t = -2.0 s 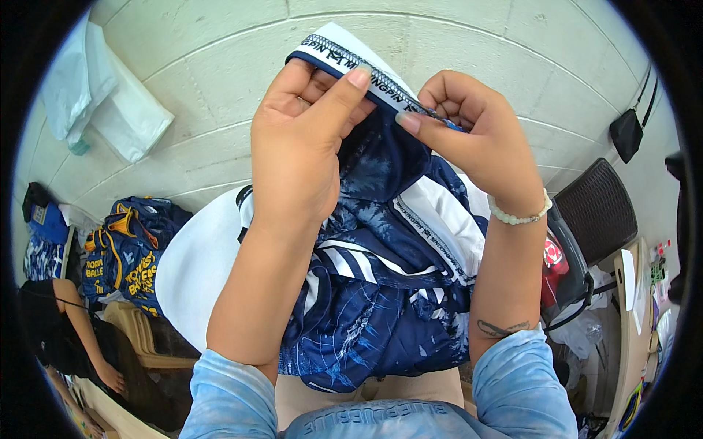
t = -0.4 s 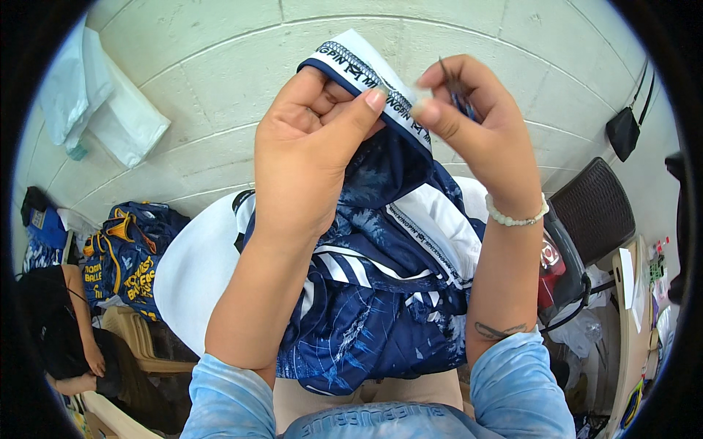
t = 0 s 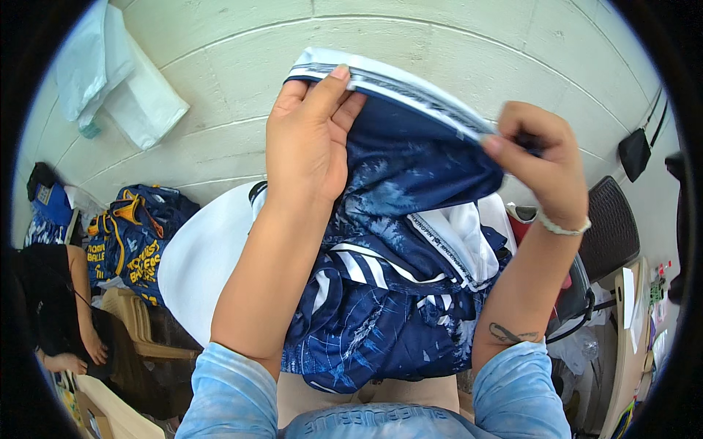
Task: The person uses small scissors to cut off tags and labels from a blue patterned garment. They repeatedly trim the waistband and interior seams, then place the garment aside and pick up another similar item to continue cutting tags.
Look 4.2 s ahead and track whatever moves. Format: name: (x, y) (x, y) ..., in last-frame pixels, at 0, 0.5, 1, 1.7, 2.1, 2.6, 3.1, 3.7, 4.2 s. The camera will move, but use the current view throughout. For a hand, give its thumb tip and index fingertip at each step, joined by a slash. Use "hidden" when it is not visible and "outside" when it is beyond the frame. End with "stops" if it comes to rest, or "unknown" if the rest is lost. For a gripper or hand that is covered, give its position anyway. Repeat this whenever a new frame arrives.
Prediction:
navy patterned jersey with white logo hem: (401, 176) (391, 184) (408, 191) (404, 193) (401, 193) (407, 197) stops
small blue thread snips: (527, 142) (497, 126) (465, 112) (471, 104) (443, 99) (441, 102) (442, 101) (443, 99) (466, 74)
left hand: (342, 69)/(334, 64) (338, 63)/(336, 57) (354, 59)/(384, 82) (371, 73)/(390, 81) (371, 77)/(383, 74) (385, 79)/(392, 70) (397, 84)/(396, 73) (402, 81)/(398, 73) (399, 87)/(396, 73)
right hand: (483, 148)/(510, 154) (511, 106)/(509, 109) (424, 111)/(427, 108) (444, 109)/(458, 92) (424, 119)/(436, 96) (417, 120)/(436, 97) (418, 119)/(436, 99) (425, 111)/(438, 98) (455, 83)/(457, 67)

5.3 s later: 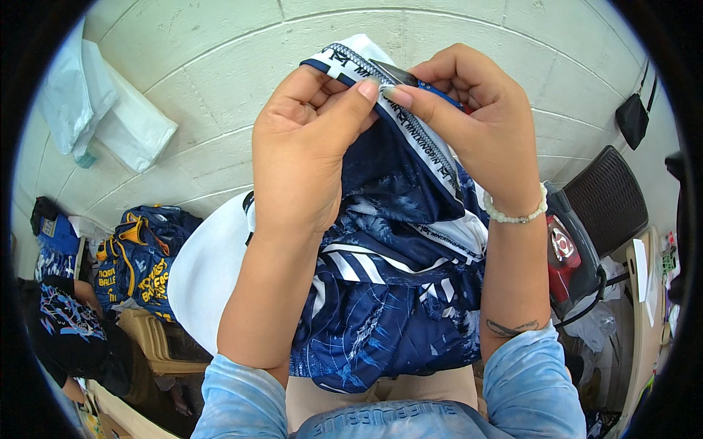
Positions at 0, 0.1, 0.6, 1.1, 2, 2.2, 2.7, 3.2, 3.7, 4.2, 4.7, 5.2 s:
navy patterned jersey with white logo hem: (393, 189) (394, 188) (393, 192) (400, 189) (393, 204) (398, 182) (394, 197) (395, 198) (398, 198) (398, 199) stops
small blue thread snips: (423, 87) (416, 67) (454, 135) (468, 75) (481, 162) (555, 131) (460, 86) (443, 95) (463, 83) (455, 81) (423, 83) (422, 78)
left hand: (371, 82)/(368, 68) (369, 80)/(367, 68) (331, 74)/(318, 62) (369, 76)/(346, 48) (348, 83)/(339, 80) (321, 73)/(312, 70) (352, 73)/(344, 59) (340, 71)/(342, 64) (347, 70)/(371, 87) (359, 74)/(376, 81) (352, 72)/(347, 56) (349, 67)/(338, 48)
right hand: (398, 98)/(411, 82) (402, 85)/(413, 75) (408, 156)/(434, 144) (446, 89)/(452, 73) (446, 206)/(455, 182) (512, 143)/(516, 132) (412, 94)/(417, 92) (402, 110)/(413, 112) (411, 90)/(433, 104) (410, 81)/(422, 79) (395, 109)/(408, 76) (395, 105)/(408, 69)

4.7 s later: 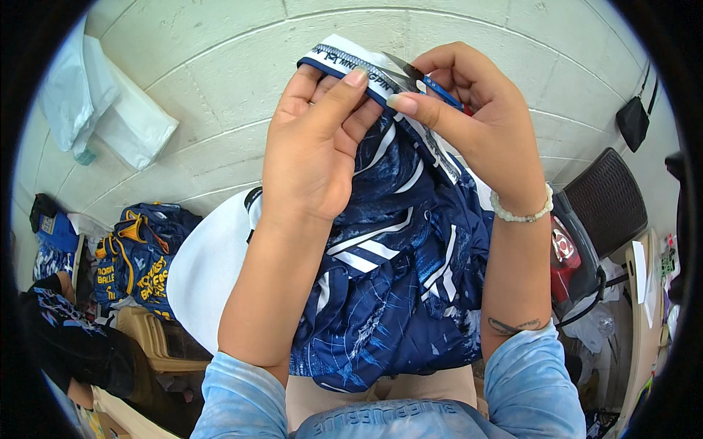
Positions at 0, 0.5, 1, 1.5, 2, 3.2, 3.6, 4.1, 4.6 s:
navy patterned jersey with white logo hem: (401, 198) (398, 198) (400, 198) (401, 200) (401, 199) (400, 199) (402, 199) (401, 198) (404, 167)
small blue thread snips: (428, 83) (428, 79) (427, 83) (428, 83) (427, 83) (429, 83) (430, 81) (440, 84) (569, 113)
left hand: (358, 71)/(353, 55) (357, 67)/(345, 47) (357, 69)/(347, 43) (363, 72)/(345, 37) (370, 69)/(352, 43) (372, 74)/(360, 42) (373, 75)/(361, 41) (383, 78)/(359, 54) (287, 68)/(298, 63)
right hand: (401, 109)/(414, 76) (400, 105)/(414, 69) (401, 106)/(413, 74) (406, 102)/(414, 74) (409, 94)/(416, 74) (408, 101)/(422, 79) (411, 100)/(423, 82) (403, 90)/(413, 83) (537, 116)/(548, 116)

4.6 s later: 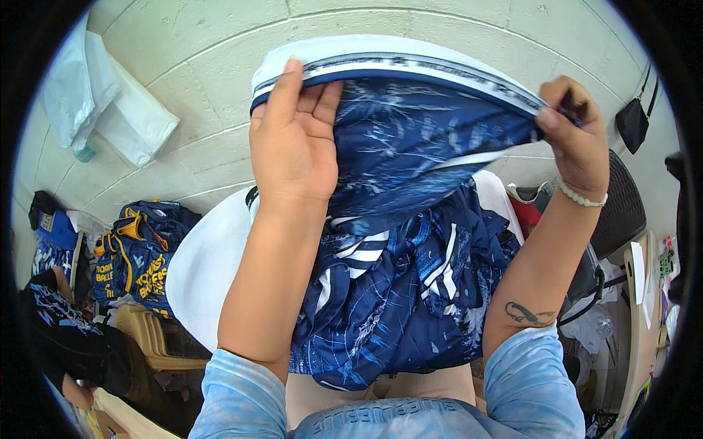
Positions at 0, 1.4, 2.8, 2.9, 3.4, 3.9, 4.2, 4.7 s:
navy patterned jersey with white logo hem: (406, 165) (400, 184) (395, 191) stops
small blue thread snips: (569, 114) (469, 91) (436, 76) (436, 84) (431, 86) (430, 82) (434, 69) (442, 108)
left hand: (291, 65)/(301, 61) (350, 63)/(362, 67) (373, 71)/(370, 58) (374, 72)/(367, 55) (369, 72)/(366, 52) (376, 74)/(369, 53) (378, 73)/(371, 53) (382, 78)/(368, 54)
right hand: (537, 116)/(548, 116) (426, 93)/(437, 92) (424, 95)/(430, 72) (416, 101)/(426, 73) (409, 108)/(425, 83) (415, 100)/(425, 84) (425, 86)/(430, 68) (397, 111)/(418, 109)

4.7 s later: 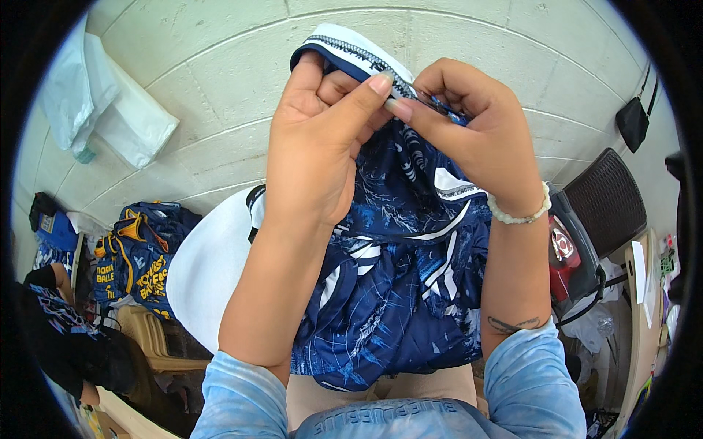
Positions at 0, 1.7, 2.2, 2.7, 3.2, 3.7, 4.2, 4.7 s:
small blue thread snips: (442, 108) (454, 100) (453, 91) (451, 92) (466, 68) (471, 45) (462, 97) (468, 87)
left hand: (381, 78)/(367, 54) (396, 88)/(379, 54) (390, 84)/(373, 47) (392, 86)/(373, 46) (391, 79)/(371, 50) (390, 78)/(371, 52) (370, 70)/(381, 62) (368, 79)/(382, 74)
right hand: (396, 111)/(418, 109) (425, 130)/(450, 100) (423, 117)/(447, 91) (422, 113)/(445, 94) (439, 78)/(455, 66) (456, 52)/(460, 31) (420, 90)/(421, 65) (431, 89)/(418, 76)

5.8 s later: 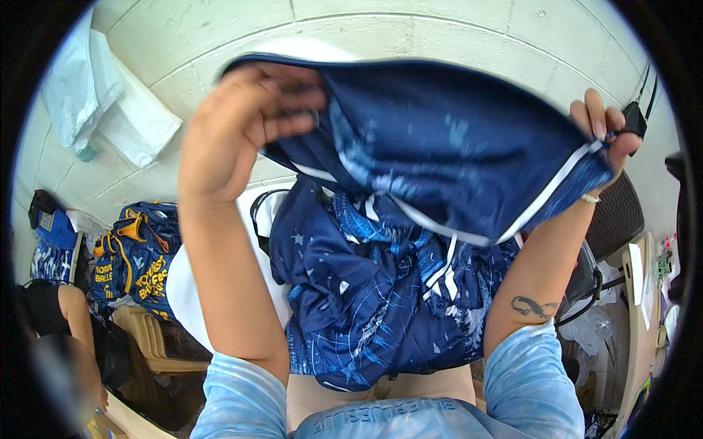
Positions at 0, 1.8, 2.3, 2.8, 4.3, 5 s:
navy patterned jersey with white logo hem: (423, 148) (563, 420) outside outside hidden hidden
navy patterned garment with black band: (379, 307) (379, 307) (379, 307) (379, 307) (380, 281) (372, 286)

